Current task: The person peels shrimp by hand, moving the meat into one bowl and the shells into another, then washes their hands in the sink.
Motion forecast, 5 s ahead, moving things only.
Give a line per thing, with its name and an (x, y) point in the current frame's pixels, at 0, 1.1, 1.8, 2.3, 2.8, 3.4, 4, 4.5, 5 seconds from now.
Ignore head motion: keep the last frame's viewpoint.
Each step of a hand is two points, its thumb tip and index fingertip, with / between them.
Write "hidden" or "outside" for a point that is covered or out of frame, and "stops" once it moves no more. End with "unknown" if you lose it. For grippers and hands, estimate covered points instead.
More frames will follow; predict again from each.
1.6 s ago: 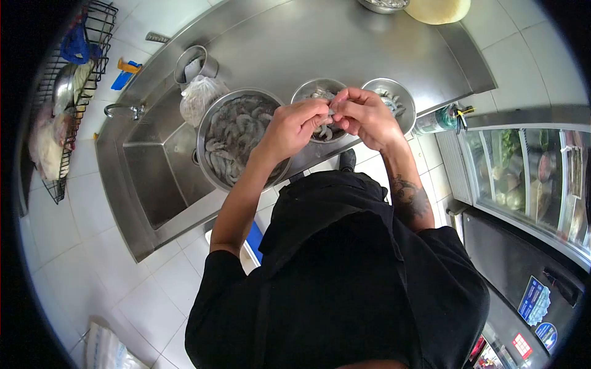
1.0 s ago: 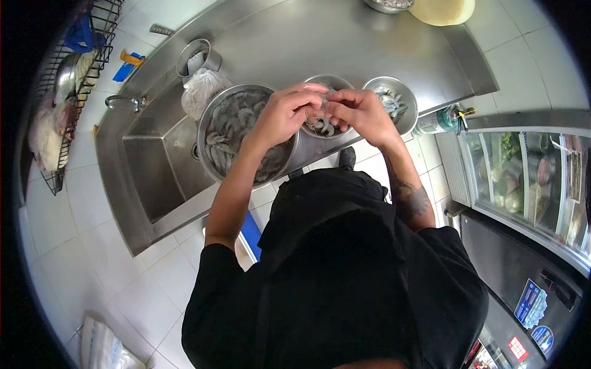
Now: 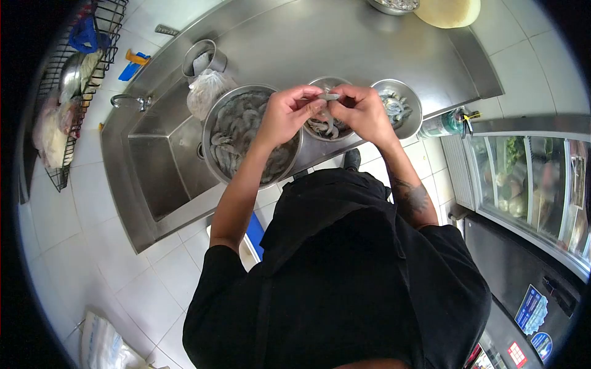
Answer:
raw grey shrimp: (329, 96) (325, 86) (318, 93) (312, 88) (310, 101) (339, 100) (336, 102) (327, 85) (369, 66)
left hand: (323, 102)/(325, 92) (317, 100)/(317, 93) (305, 94)/(304, 89) (307, 99)/(306, 93) (296, 108)/(295, 102) (329, 100)/(333, 94) (327, 91)/(331, 86) (306, 82)/(310, 77) (348, 62)/(353, 55)
right hand: (331, 102)/(328, 102) (323, 91)/(322, 100) (335, 94)/(339, 98) (319, 96)/(320, 101) (346, 81)/(347, 84) (350, 99)/(346, 91) (343, 101)/(338, 98) (344, 89)/(340, 78) (351, 86)/(344, 87)

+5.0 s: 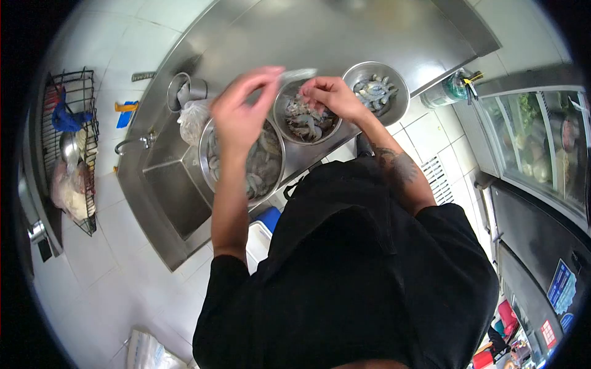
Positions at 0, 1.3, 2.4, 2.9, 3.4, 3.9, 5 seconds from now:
raw grey shrimp: (297, 75) (283, 112) (281, 114) (271, 129) (282, 124) (296, 121) (376, 94)
left hand: (274, 79)/(273, 71) (283, 116)/(282, 116) (281, 117)/(276, 105) (258, 129)/(258, 127) (283, 130)/(278, 121) (295, 129)/(285, 126) (316, 107)/(314, 96)
right hand: (308, 89)/(303, 92) (291, 116)/(285, 105) (286, 114)/(290, 112) (293, 105)/(301, 108) (281, 111)/(287, 119) (298, 109)/(302, 115) (378, 98)/(376, 97)

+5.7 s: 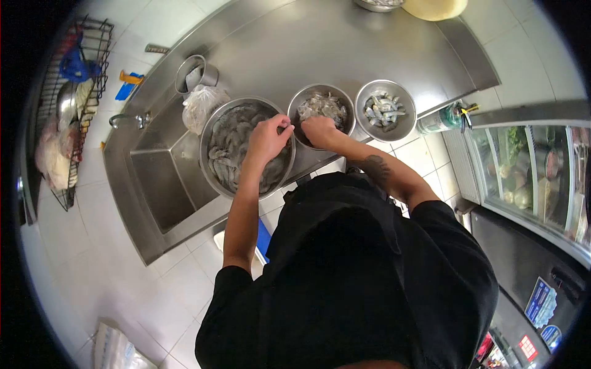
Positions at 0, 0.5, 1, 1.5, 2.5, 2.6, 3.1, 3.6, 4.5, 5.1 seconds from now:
raw grey shrimp: hidden (315, 108) (316, 112) (304, 112) (303, 124) (302, 125) (308, 126) (287, 138) (298, 132) (316, 124)
left hand: (292, 125)/(287, 118) (310, 113)/(311, 104) (312, 115)/(307, 117) (301, 121)/(299, 113) (291, 128)/(284, 127) (288, 128)/(281, 128) (292, 127)/(285, 127) (280, 134)/(271, 134) (287, 135)/(284, 132) (312, 133)/(313, 116)
right hand: (310, 132)/(312, 129) (318, 113)/(318, 103) (317, 110)/(320, 110) (310, 119)/(308, 113) (316, 119)/(320, 121) (313, 118)/(318, 121) (322, 115)/(323, 122) (333, 100)/(331, 105) (325, 119)/(320, 115) (314, 114)/(315, 121)

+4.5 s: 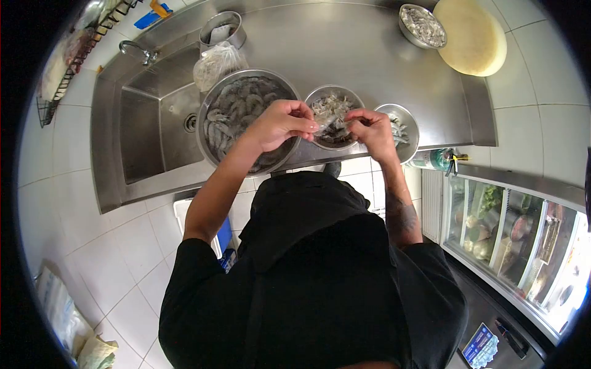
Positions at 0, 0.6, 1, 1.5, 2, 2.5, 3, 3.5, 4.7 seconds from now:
raw grey shrimp: (325, 124) (341, 123) (343, 122) (352, 124) (356, 126) (364, 130) (357, 132) (384, 129) hidden
left hand: (315, 122)/(311, 118) (335, 129)/(343, 114) (334, 131)/(333, 122) (347, 132)/(348, 127) (352, 133)/(343, 126) (358, 139)/(361, 131) (351, 138)/(348, 132) (347, 124)/(340, 121) (202, 118)/(201, 110)
right hand: (350, 122)/(346, 116) (342, 112)/(341, 120) (349, 115)/(344, 120) (353, 116)/(349, 121) (374, 116)/(368, 121) (365, 124)/(366, 117) (365, 124)/(368, 120) (396, 127)/(400, 124) (258, 128)/(260, 119)

